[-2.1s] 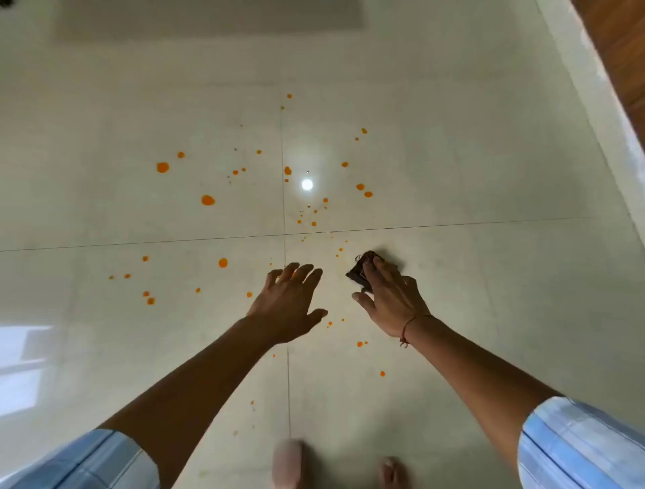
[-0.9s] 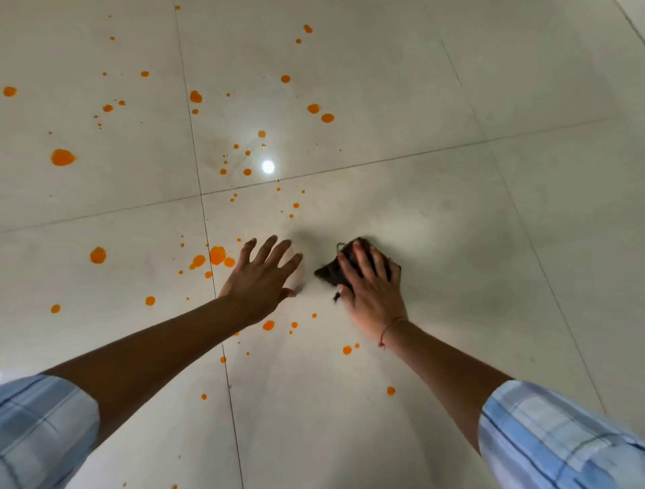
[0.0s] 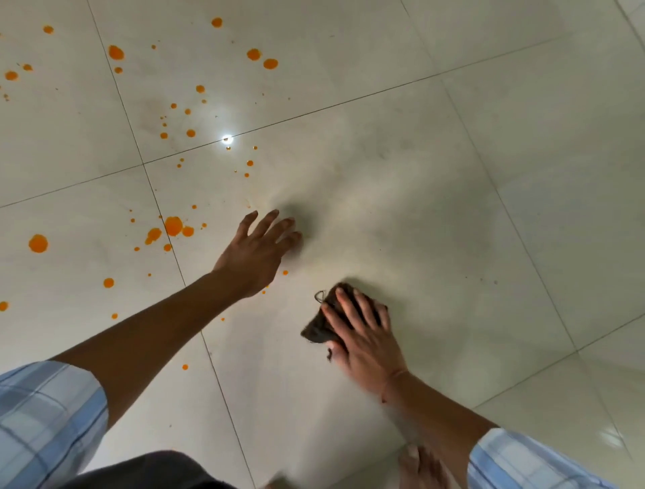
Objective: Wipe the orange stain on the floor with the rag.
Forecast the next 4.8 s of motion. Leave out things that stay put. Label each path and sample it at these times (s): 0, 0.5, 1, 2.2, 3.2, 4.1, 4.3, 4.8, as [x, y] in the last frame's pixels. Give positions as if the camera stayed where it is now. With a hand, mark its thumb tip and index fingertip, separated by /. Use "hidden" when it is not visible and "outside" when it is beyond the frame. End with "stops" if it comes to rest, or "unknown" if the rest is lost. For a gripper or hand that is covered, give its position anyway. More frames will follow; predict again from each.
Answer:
dark brown rag: [341, 315] [345, 265] [269, 264] [177, 328] [113, 450] outside outside [76, 381]
left hand: [269, 255]/[291, 233] [232, 265]/[237, 242] [194, 316]/[193, 287] [184, 388]/[124, 333] outside outside outside outside/[23, 481]
right hand: [334, 346]/[329, 307] [335, 292]/[338, 256] [261, 295]/[257, 256] [184, 358]/[162, 324] [135, 483]/[99, 458] outside outside [94, 405]/[61, 382]

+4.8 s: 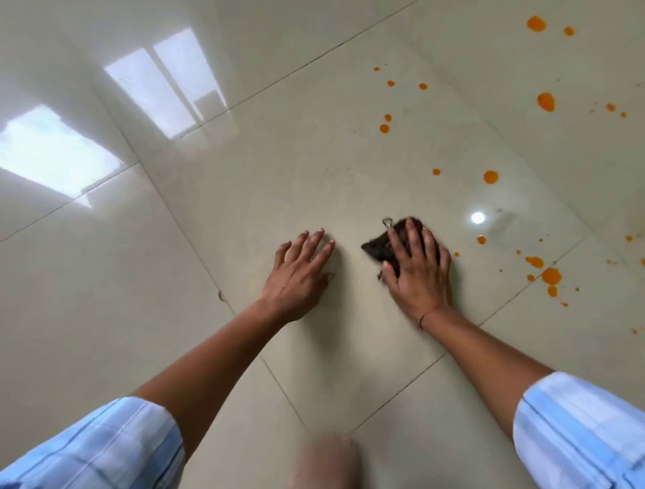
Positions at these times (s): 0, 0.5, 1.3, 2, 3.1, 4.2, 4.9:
dark brown rag: [400, 245] [456, 264] [460, 230] [400, 174] [407, 161] [373, 127] [389, 134]
left hand: [329, 271]/[328, 238] [378, 248]/[377, 222] [409, 233]/[397, 201] [367, 221]/[362, 160] [352, 127]/[348, 95] [323, 108]/[336, 88] [339, 96]/[344, 74]
right hand: [386, 265]/[392, 232] [443, 283]/[453, 249] [446, 252]/[452, 217] [388, 194]/[393, 163] [390, 176]/[405, 152] [351, 141]/[372, 114] [366, 141]/[388, 125]

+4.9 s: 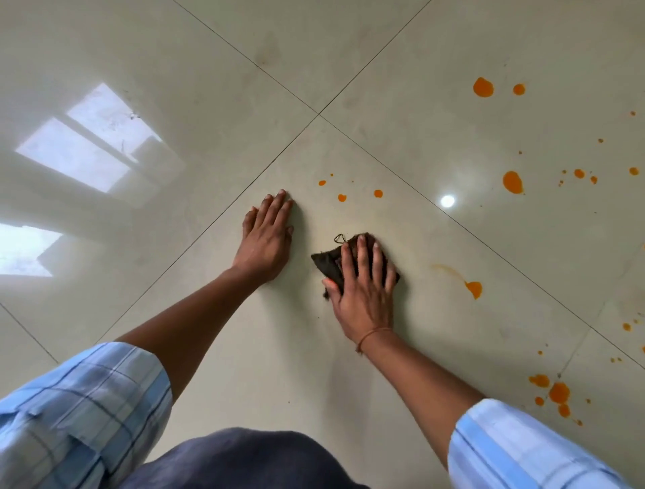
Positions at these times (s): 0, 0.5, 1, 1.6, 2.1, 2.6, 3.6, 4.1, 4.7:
dark brown rag: [353, 262] [333, 288] [390, 200] [319, 219] [332, 230] [341, 210] [487, 267] [499, 296] [552, 377]
left hand: [287, 227]/[287, 198] [287, 227]/[285, 197] [288, 229]/[287, 199] [285, 230]/[278, 200] [276, 228]/[267, 196] [275, 227]/[268, 196] [410, 246]/[409, 212] [467, 277]/[471, 248] [503, 313]/[510, 283]
right hand: [330, 279]/[350, 247] [319, 313]/[330, 271] [361, 211]/[391, 188] [311, 241]/[312, 204] [331, 249]/[321, 214] [331, 231]/[336, 200] [465, 280]/[484, 254] [480, 312]/[497, 281] [523, 381]/[557, 363]

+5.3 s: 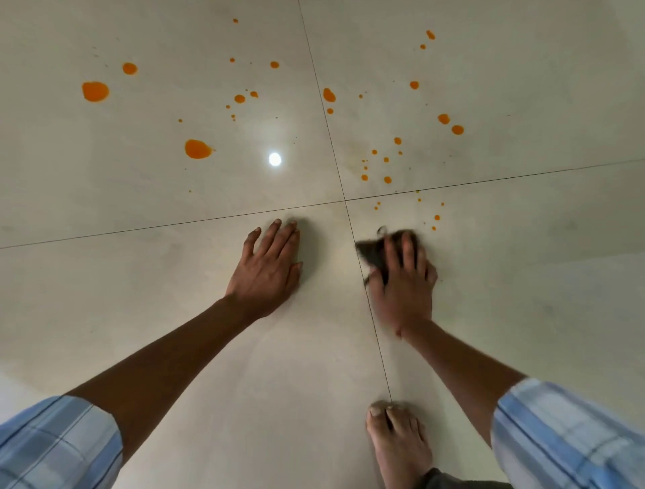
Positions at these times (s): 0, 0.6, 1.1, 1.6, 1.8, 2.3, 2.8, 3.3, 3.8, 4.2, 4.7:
dark brown rag: [391, 254] [421, 263] [410, 211] [380, 156] [380, 141] [350, 154] [326, 138] [244, 162] [205, 159] [200, 139] [153, 133]
left hand: [296, 263]/[289, 236] [352, 260]/[346, 230] [353, 258]/[341, 215] [313, 273]/[323, 195] [323, 262]/[317, 178] [315, 251]/[316, 174] [285, 236]/[273, 168] [180, 240]/[135, 169] [171, 233]/[108, 157] [169, 231]/[101, 157] [126, 220]/[45, 156]
right hand: [372, 273]/[385, 243] [408, 284]/[416, 252] [400, 228]/[409, 200] [373, 174]/[371, 146] [373, 158]/[375, 133] [348, 177]/[346, 147] [315, 160]/[317, 130] [249, 181]/[226, 160] [202, 177]/[193, 149] [196, 165]/[191, 132] [144, 161]/[146, 129]

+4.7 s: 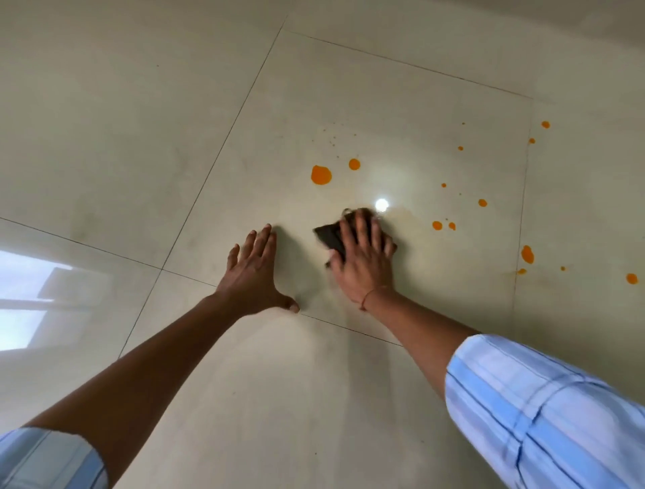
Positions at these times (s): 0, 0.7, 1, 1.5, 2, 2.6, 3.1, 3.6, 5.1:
dark brown rag: [353, 234] [365, 256] [328, 152] [309, 223] [324, 251] [246, 259] [284, 291] [344, 182] [419, 143]
left hand: [302, 308]/[269, 227] [299, 289]/[272, 213] [299, 261]/[270, 184] [299, 258]/[263, 183] [255, 272]/[222, 207] [208, 302]/[162, 239] [216, 299]/[179, 235] [284, 250]/[254, 178] [282, 242]/[287, 161]
right hand: [335, 256]/[346, 226] [359, 278]/[360, 246] [318, 167]/[327, 143] [306, 245]/[302, 213] [325, 275]/[316, 239] [247, 289]/[238, 249] [285, 323]/[270, 284] [332, 200]/[341, 172] [406, 156]/[416, 134]

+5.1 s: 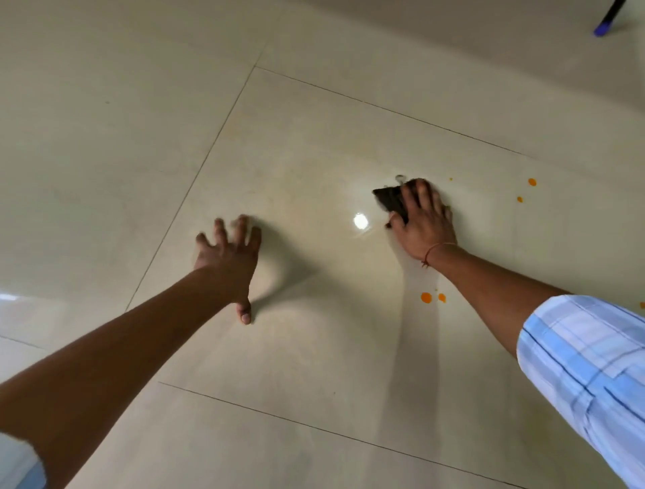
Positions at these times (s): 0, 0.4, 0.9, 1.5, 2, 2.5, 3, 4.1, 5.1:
dark brown rag: [406, 201] [442, 207] [430, 276] [484, 307] [531, 322] [547, 345] [542, 379] [551, 386] [637, 479]
left hand: [252, 322]/[258, 223] [337, 331]/[343, 236] [340, 333]/[347, 234] [341, 333]/[350, 230] [414, 370]/[436, 280] [414, 370]/[458, 292] [418, 373]/[464, 296] [507, 403]/[529, 318] [553, 483]/[604, 419]
right hand: [393, 215]/[403, 188] [428, 220]/[443, 195] [414, 300]/[430, 265] [470, 323]/[483, 291] [512, 329]/[532, 309] [534, 355]/[552, 333] [528, 385]/[550, 358] [547, 409]/[549, 368] outside/[642, 470]

